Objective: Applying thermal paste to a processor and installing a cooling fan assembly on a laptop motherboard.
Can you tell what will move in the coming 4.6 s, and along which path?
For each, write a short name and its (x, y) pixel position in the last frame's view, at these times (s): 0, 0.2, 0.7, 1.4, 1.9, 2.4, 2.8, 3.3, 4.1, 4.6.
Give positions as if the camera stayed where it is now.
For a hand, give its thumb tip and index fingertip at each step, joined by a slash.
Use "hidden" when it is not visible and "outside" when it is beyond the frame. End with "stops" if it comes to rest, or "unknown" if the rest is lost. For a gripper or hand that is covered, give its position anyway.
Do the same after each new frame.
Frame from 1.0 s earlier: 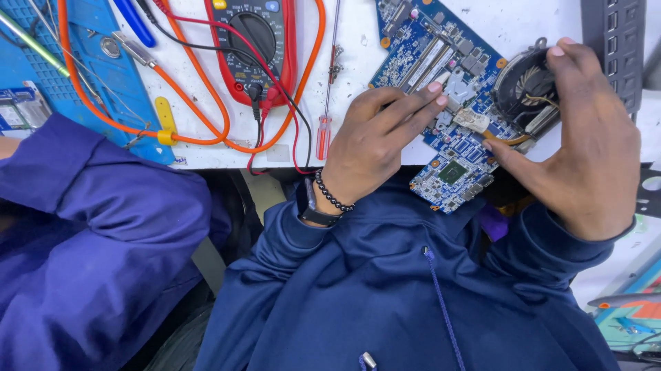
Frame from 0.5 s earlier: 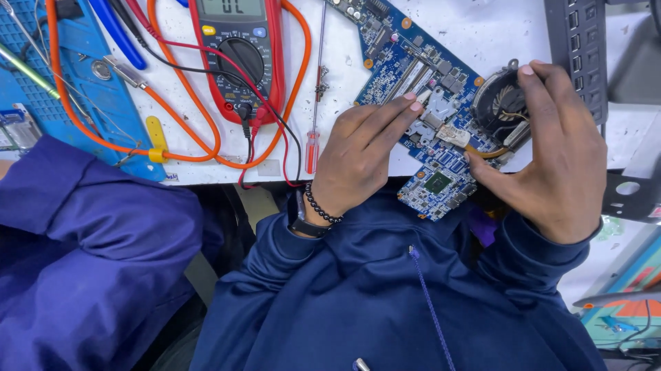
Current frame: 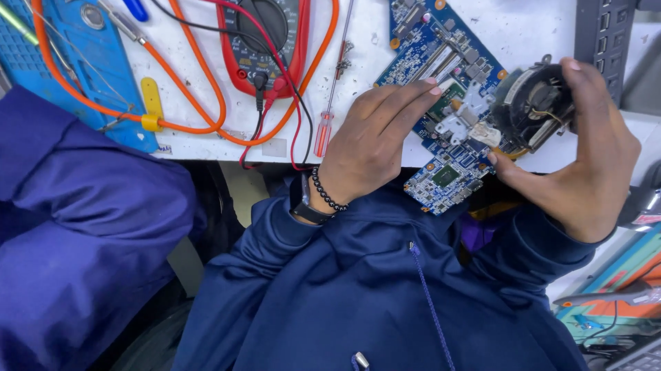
black cooling fan with copper heat pipe: (524, 111) (542, 105) (530, 104) (510, 108) (510, 107) (515, 103) (509, 105) stops
left hand: (399, 112)/(436, 93) (396, 112)/(437, 89) (395, 112)/(433, 87) (397, 111)/(433, 89) (396, 109)/(431, 90) (401, 112)/(438, 90) (396, 111)/(430, 90) (399, 109)/(430, 92) (442, 133)/(449, 102) (441, 127)/(449, 103)
right hand: (491, 148)/(563, 67) (507, 153)/(593, 63) (492, 145)/(565, 65) (476, 140)/(542, 70) (476, 137)/(545, 68) (483, 135)/(552, 56) (479, 136)/(547, 62) (477, 138)/(553, 59) (474, 143)/(557, 60) (476, 139)/(564, 57)

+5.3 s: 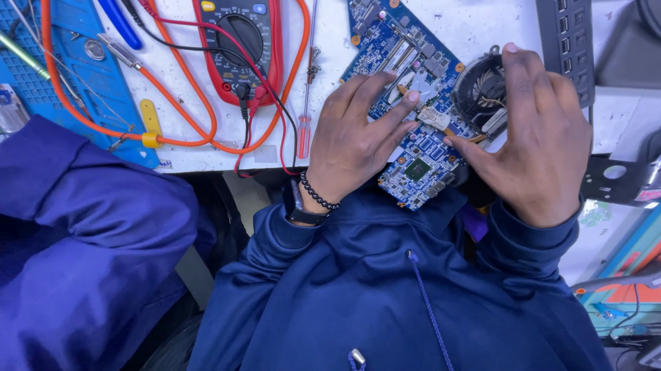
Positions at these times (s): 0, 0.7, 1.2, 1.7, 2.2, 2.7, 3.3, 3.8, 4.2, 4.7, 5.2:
long screwdriver with red handle: (309, 79) (309, 79) (309, 79) (309, 79) (309, 79) (291, 80) (268, 178) (627, 150) (627, 63) (614, 77) (605, 74)
left hand: (414, 121)/(414, 95) (416, 117)/(415, 89) (416, 122)/(411, 91) (417, 128)/(410, 87) (444, 137)/(425, 63) (418, 80)/(434, 54) (290, 148)/(271, 144) (431, 145)/(410, 71) (429, 119)/(419, 90) (436, 131)/(434, 102) (437, 133)/(433, 97)
right hand: (442, 131)/(510, 48) (446, 128)/(513, 48) (447, 139)/(516, 36) (416, 95)/outside (296, 164)/(288, 148) (289, 171)/(283, 152) (274, 266)/(259, 235) outside/(655, 157) outside outside outside

